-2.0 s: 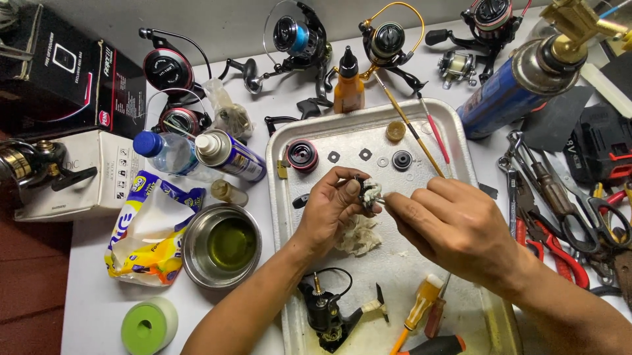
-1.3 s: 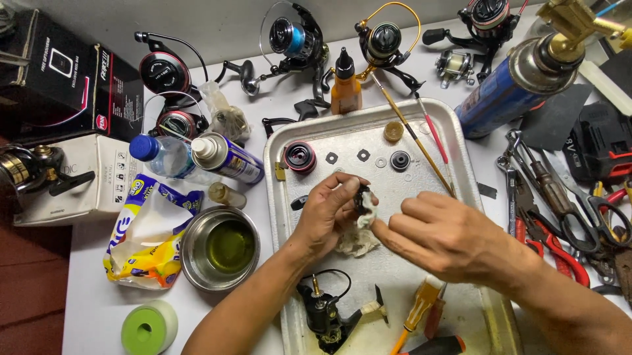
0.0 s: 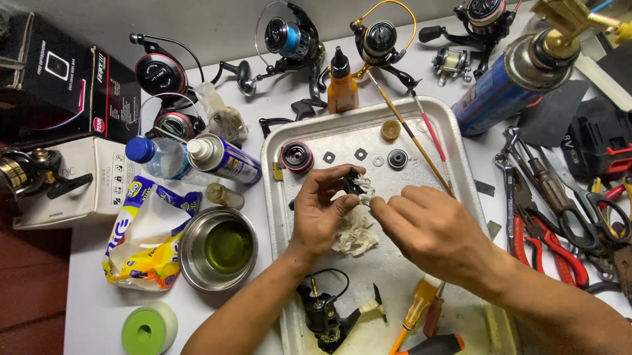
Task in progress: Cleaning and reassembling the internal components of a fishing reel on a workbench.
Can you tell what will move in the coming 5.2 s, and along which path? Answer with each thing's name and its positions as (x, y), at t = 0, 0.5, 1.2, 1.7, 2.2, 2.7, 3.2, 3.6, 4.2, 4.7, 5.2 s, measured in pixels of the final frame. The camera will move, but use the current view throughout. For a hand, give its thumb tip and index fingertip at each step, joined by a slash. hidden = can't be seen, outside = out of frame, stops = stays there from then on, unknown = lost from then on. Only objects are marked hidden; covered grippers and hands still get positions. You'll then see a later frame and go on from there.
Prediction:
black reel side cover: (352, 183) (351, 183) (357, 189) (350, 183) (360, 190) (358, 188) (357, 187) (360, 192) (367, 197) stops
metal tweezers: (369, 200) (372, 200) (376, 199) (388, 197) (382, 200) (381, 203) (387, 201) (397, 193) (401, 189) (380, 204) (381, 197)
small tissue wad: (364, 190) (364, 190) (370, 198) (377, 200) (375, 203) (368, 201) (376, 203) (382, 198) (385, 191) (367, 202) (370, 195)
left hand: (358, 198)/(347, 174) (355, 194)/(345, 171) (346, 196)/(353, 175) (334, 189)/(344, 167) (348, 198)/(358, 175) (347, 196)/(356, 174) (344, 194)/(355, 173) (345, 194)/(359, 175) (348, 196)/(365, 178) (356, 204)/(371, 182) (357, 207)/(368, 179)
right hand: (382, 208)/(376, 202) (386, 204)/(379, 206) (385, 209)/(383, 201) (397, 210)/(389, 192) (390, 209)/(386, 196) (381, 214)/(380, 196) (394, 209)/(383, 198) (402, 199)/(398, 194) (404, 196)/(400, 188) (383, 212)/(378, 195) (384, 209)/(383, 190)

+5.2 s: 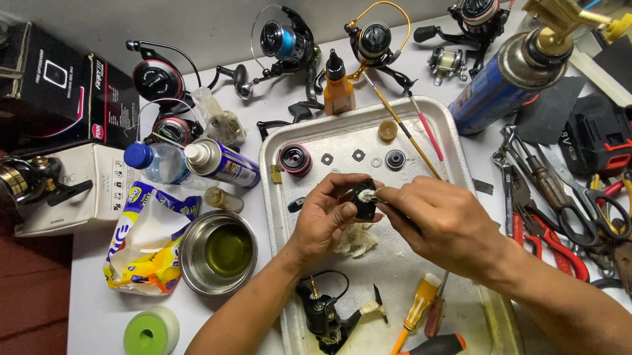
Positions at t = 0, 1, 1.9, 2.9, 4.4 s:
black reel side cover: (363, 199) (362, 208) (361, 209) (363, 217) (367, 215)
metal tweezers: (377, 198) (378, 206) (375, 200) (382, 218) (388, 209)
small tissue wad: (366, 196) (373, 210) (365, 207) (374, 218) (388, 217)
left hand: (354, 208)/(365, 180) (376, 224)/(366, 193) (352, 200)/(364, 191) (374, 228)/(376, 213) (385, 227)/(365, 197)
right hand: (380, 209)/(379, 191) (384, 195)/(389, 218) (380, 198)/(387, 198) (380, 209)/(399, 240) (397, 210)/(412, 216)

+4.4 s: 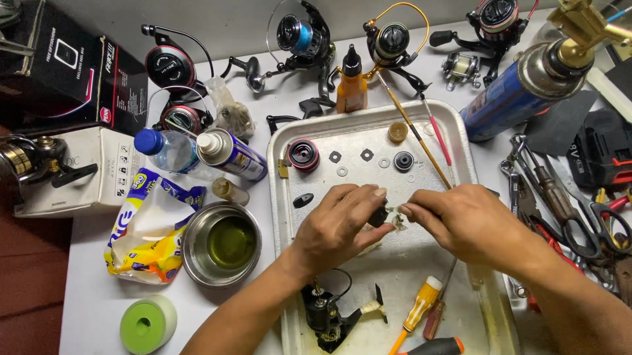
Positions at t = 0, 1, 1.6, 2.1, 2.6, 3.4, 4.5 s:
black reel side cover: (378, 215) (389, 230) (368, 219) (361, 209) (372, 200) (368, 206) (365, 199)
metal tweezers: (397, 210) (407, 224) (392, 220) (416, 211) (429, 172) (417, 194) (392, 204)
small tissue wad: (396, 218) (402, 229) (384, 232) (396, 217) (415, 171) (393, 192) (379, 201)
left hand: (394, 228)/(379, 196) (397, 244)/(408, 237) (369, 203)/(383, 205) (352, 187)/(387, 191) (385, 219)/(355, 169) (383, 233)/(347, 163) (378, 221)/(360, 180)
right hand: (406, 212)/(420, 219) (407, 219)/(432, 246) (398, 218)/(405, 220) (422, 219)/(420, 205) (427, 172)/(421, 186) (403, 200)/(391, 196) (396, 208)/(397, 207)

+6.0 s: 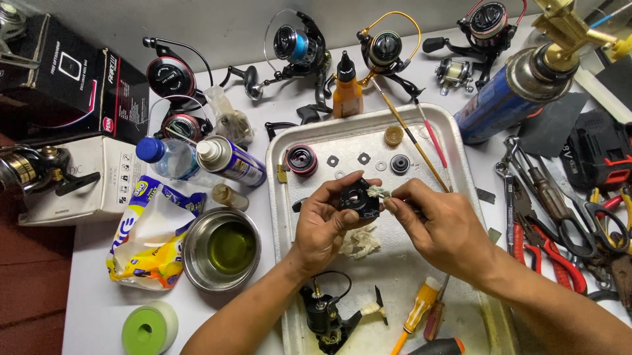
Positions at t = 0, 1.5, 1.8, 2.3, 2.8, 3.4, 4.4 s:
black reel side cover: (359, 200) (369, 208) (369, 208) (365, 201) (365, 206) (365, 203) (352, 194)
metal tweezers: (392, 198) (399, 193) (397, 192) (416, 167) (384, 204) (386, 203) (381, 211)
small tissue wad: (378, 193) (382, 187) (381, 190) (404, 165) (372, 200) (374, 197) (367, 206)
left hand: (358, 212)/(359, 172) (363, 215)/(363, 189) (362, 212)/(365, 188) (359, 206)/(365, 181) (377, 219)/(364, 189) (375, 220)/(360, 189) (354, 207)/(339, 187)
right hand: (393, 200)/(391, 205) (394, 194)/(394, 197) (396, 195)/(396, 196) (417, 174)/(417, 174) (389, 215)/(394, 212) (391, 212)/(395, 210) (384, 218)/(390, 221)

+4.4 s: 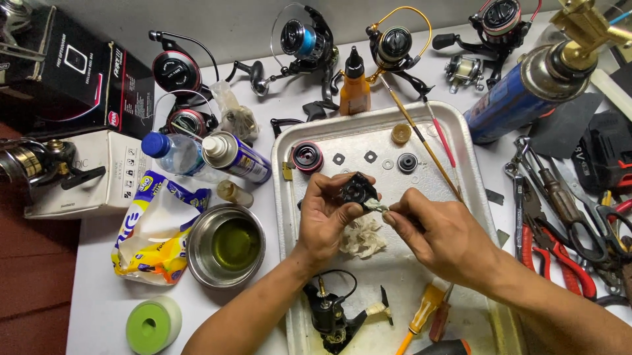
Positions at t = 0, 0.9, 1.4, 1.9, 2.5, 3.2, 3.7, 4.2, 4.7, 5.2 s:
black reel side cover: (358, 192) (362, 201) (357, 193) (361, 192) (363, 195) (369, 204) (380, 197) (371, 193) (370, 199) (378, 203)
metal tweezers: (388, 210) (441, 185) (389, 208) (396, 204) (394, 197) (393, 205) (404, 197) (403, 210) (413, 204) (398, 212)
small tissue wad: (373, 205) (421, 184) (374, 202) (373, 198) (369, 199) (378, 208) (386, 197) (383, 211) (393, 205) (386, 214)
left hand: (361, 205)/(346, 185) (346, 213)/(351, 186) (352, 209)/(343, 182) (362, 204)/(351, 178) (366, 201)/(355, 187) (373, 208)/(363, 183) (372, 212)/(367, 171) (358, 203)/(368, 173) (361, 209)/(372, 179) (367, 213)/(383, 179)
right hand: (391, 218)/(397, 220) (439, 201)/(443, 198) (391, 219)/(405, 219) (391, 210)/(394, 202) (405, 209)/(401, 193) (394, 213)/(392, 197) (404, 205)/(407, 196) (404, 221)/(402, 208) (415, 215)/(416, 199) (404, 220)/(404, 212)

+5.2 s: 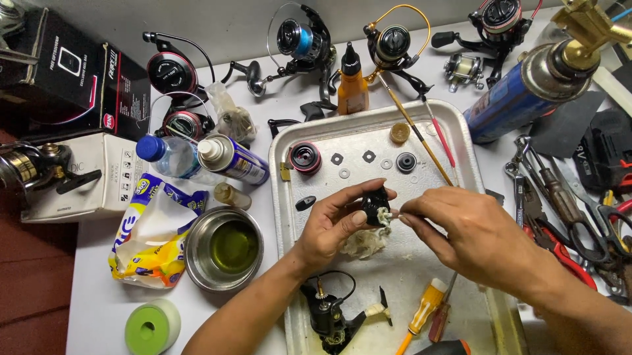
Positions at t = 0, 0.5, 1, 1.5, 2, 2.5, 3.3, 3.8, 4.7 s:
left hand: (365, 217)/(381, 182) (376, 216)/(380, 192) (380, 219)/(382, 188) (376, 219)/(378, 186) (375, 215)/(375, 185) (371, 213)/(370, 182) (361, 204)/(366, 166) (365, 212)/(378, 184) (365, 209)/(366, 186)
right hand: (403, 224)/(403, 214) (395, 221)/(393, 203) (400, 223)/(393, 199) (404, 221)/(401, 201) (397, 220)/(397, 205) (395, 220)/(393, 210) (390, 216)/(402, 212) (398, 210)/(405, 202) (397, 213)/(405, 221)

